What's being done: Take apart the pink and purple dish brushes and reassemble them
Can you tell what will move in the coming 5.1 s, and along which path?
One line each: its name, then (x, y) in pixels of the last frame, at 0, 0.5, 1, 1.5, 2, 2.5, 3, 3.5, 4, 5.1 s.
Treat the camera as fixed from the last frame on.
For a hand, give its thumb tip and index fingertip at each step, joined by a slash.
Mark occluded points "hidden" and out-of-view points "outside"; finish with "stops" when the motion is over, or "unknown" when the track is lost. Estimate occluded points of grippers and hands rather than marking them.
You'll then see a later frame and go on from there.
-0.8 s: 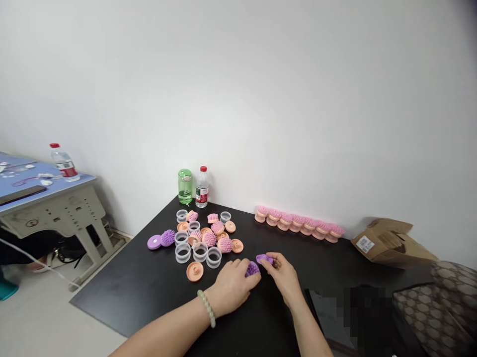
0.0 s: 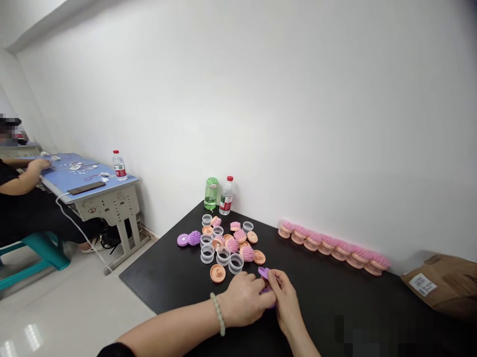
purple brush head: (266, 288) (205, 271) (214, 268) stops
purple round cap: (264, 273) (228, 290) (228, 291) (225, 284) stops
pink brush head: (286, 226) (286, 226) (286, 226) (286, 226) (285, 224) (285, 241) (281, 271) (281, 276) (281, 276) (279, 273)
clear plastic brush body: (285, 231) (285, 231) (285, 231) (285, 231) (279, 244) (273, 259) (265, 277) stops
peach round cap: (284, 234) (284, 234) (284, 234) (284, 234) hidden hidden hidden (258, 281) hidden hidden
left hand: (264, 303)/(268, 298) (203, 275)/(206, 263) (212, 265)/(213, 253) outside/(304, 345) (288, 300)/(292, 296) (286, 301)/(295, 301) (271, 279)/(273, 266) (271, 285)/(268, 275) (271, 281)/(268, 275) (270, 280)/(266, 274)
right hand: (268, 270)/(267, 275) (231, 302)/(231, 292) (231, 301)/(229, 280) (280, 260)/(279, 250) (281, 230)/(283, 221) (282, 241)/(284, 235) (273, 269)/(277, 265) (273, 285)/(277, 263) (274, 281)/(278, 263) (274, 280)/(280, 260)

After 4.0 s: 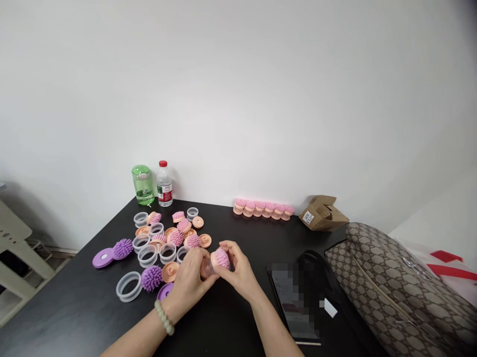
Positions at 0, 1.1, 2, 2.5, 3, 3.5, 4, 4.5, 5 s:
pink brush head: (221, 260) (219, 258) (221, 259) (238, 252) (236, 254) (235, 252) stops
peach round cap: hidden hidden (202, 270) (201, 280) (216, 258) (221, 262) (221, 264) (221, 270) (213, 264)
left hand: (213, 268)/(210, 263) (213, 267)/(208, 263) (217, 272)/(209, 262) (205, 262)/(216, 261) (216, 270)/(207, 251) (218, 272)/(209, 256) (213, 262)/(205, 265) (197, 268)/(211, 248) (201, 272)/(209, 252)
right hand: (215, 267)/(219, 247) (215, 265)/(221, 242) (216, 269)/(222, 240) (231, 262)/(235, 237) (228, 253)/(229, 239) (216, 272)/(217, 246) (216, 272)/(217, 253) (216, 286)/(217, 268) (233, 267)/(233, 239)

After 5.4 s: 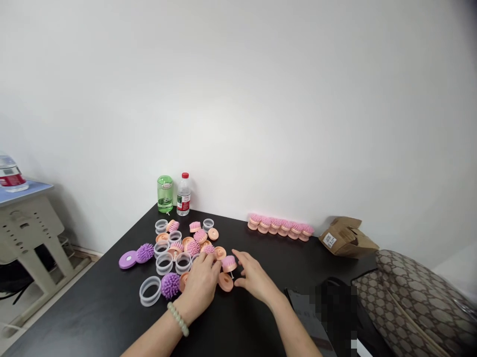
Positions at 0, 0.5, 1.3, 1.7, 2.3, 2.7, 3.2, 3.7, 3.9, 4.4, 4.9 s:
pink brush head: (254, 218) (252, 217) (244, 277) (246, 287) (245, 287) (246, 290) (260, 287) (243, 287) stops
clear plastic brush body: (253, 223) (250, 222) (231, 282) (233, 290) (232, 287) (232, 290) (226, 277) (228, 281) (235, 292) (235, 292) (227, 286)
peach round cap: (253, 226) (250, 225) hidden hidden (223, 289) (223, 290) (223, 292) (238, 284) (245, 295) (246, 297) (254, 308)
left hand: (212, 272)/(223, 268) (224, 279)/(235, 271) (239, 288)/(235, 269) (236, 290)/(236, 284) (235, 290)/(236, 283) (235, 299)/(235, 285) (219, 283)/(231, 261) (234, 300)/(228, 267) (243, 316)/(235, 278) (241, 308)/(235, 281) (229, 273)/(220, 283)
right hand: (240, 276)/(232, 249) (248, 220)/(250, 214) (240, 286)/(241, 268) (238, 289)/(237, 274) (238, 298)/(238, 269) (236, 299)/(237, 278) (259, 298)/(253, 280) (247, 287)/(241, 277) (245, 295)/(238, 290) (241, 309)/(242, 280) (259, 308)/(251, 296)

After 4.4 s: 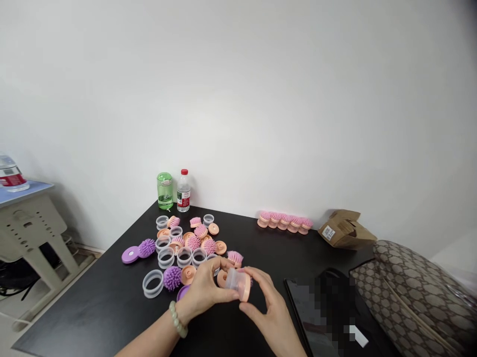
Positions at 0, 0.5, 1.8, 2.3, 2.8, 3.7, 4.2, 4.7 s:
clear plastic brush body: (235, 283) (227, 277) (205, 287) (203, 280) (202, 280) (206, 280) stops
peach round cap: (245, 287) (253, 297) (221, 301) stops
pink brush head: (264, 215) (264, 215) (264, 215) (260, 216) (259, 233) (239, 268) stops
clear plastic brush body: (262, 220) (262, 220) (262, 220) (259, 228) (255, 235) (227, 271) stops
peach round cap: (262, 223) (262, 223) (262, 223) (259, 221) (253, 237) (219, 273) stops
left hand: (240, 297)/(234, 272) (229, 265)/(220, 274) (194, 299)/(209, 279) (204, 285)/(208, 258) (207, 277)/(208, 261) (229, 289)/(224, 264) (229, 293)/(222, 266) (227, 289)/(221, 265)
right hand: (241, 299)/(242, 271) (258, 297)/(250, 285) (259, 242)/(258, 236) (258, 218)/(260, 212) (259, 234)/(260, 231) (233, 275)/(232, 264) (230, 289)/(234, 267) (232, 287)/(233, 258)

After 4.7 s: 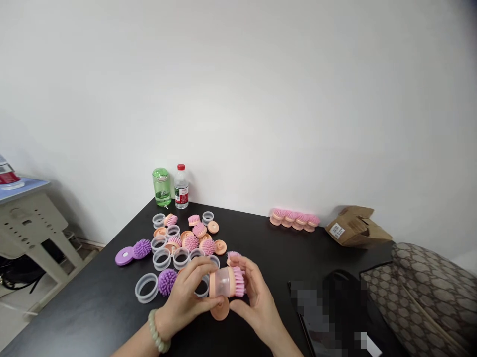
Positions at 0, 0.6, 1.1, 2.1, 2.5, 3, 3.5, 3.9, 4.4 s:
pink brush head: (237, 282) (237, 279) (248, 282) (251, 266) stops
clear plastic brush body: (223, 283) (223, 281) (213, 280) (209, 267) (222, 277) (220, 285) stops
peach round cap: (213, 285) (213, 283) (201, 283) (216, 277) (230, 288) (232, 289) (231, 289) (230, 285) (230, 285)
left hand: (224, 299)/(218, 271) (224, 297)/(219, 270) (212, 285)/(212, 275) (212, 272)/(207, 257) (222, 288)/(225, 263) (226, 298)/(227, 272) (227, 298)/(219, 275) stops
right hand: (230, 298)/(232, 262) (231, 298)/(232, 261) (236, 290)/(241, 266) (255, 267)/(253, 251) (224, 295)/(223, 270) (228, 306)/(226, 273) (225, 311)/(226, 277) (227, 302)/(227, 270) (222, 307)/(226, 268)

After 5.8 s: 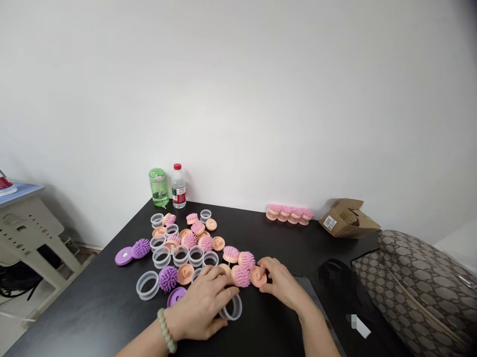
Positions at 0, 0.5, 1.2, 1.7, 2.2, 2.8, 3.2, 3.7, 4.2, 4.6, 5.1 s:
pink brush head: (241, 276) (234, 266) (213, 235) stops
pink brush head: (246, 260) (239, 254) (223, 225) stops
clear plastic brush body: (231, 306) (228, 283) hidden hidden hidden hidden hidden hidden hidden hidden hidden
peach round cap: (258, 277) (246, 269) (225, 238) stops
pink dish brush: (273, 212) (273, 212) (273, 212) (273, 212) (269, 220) (248, 230) (228, 252) (230, 265) (224, 268) (223, 275) (223, 278)
left hand: (228, 325)/(243, 293) (226, 293)/(237, 275) (217, 261)/(222, 254) (225, 275)/(230, 262) (225, 275)/(230, 264) (210, 274)/(225, 264) (222, 278)/(222, 258) (217, 276)/(222, 259) (220, 276)/(221, 261) (220, 283)/(220, 268) (221, 288)/(220, 272)
right hand: (265, 285)/(260, 273) (236, 277)/(237, 242) (221, 242)/(225, 217) (262, 216)/(265, 207) (266, 217)/(270, 212) (248, 231)/(251, 225) (223, 257)/(228, 245) (218, 276)/(227, 256) (222, 275)/(227, 261) (229, 277)/(230, 253) (227, 285)/(227, 261)

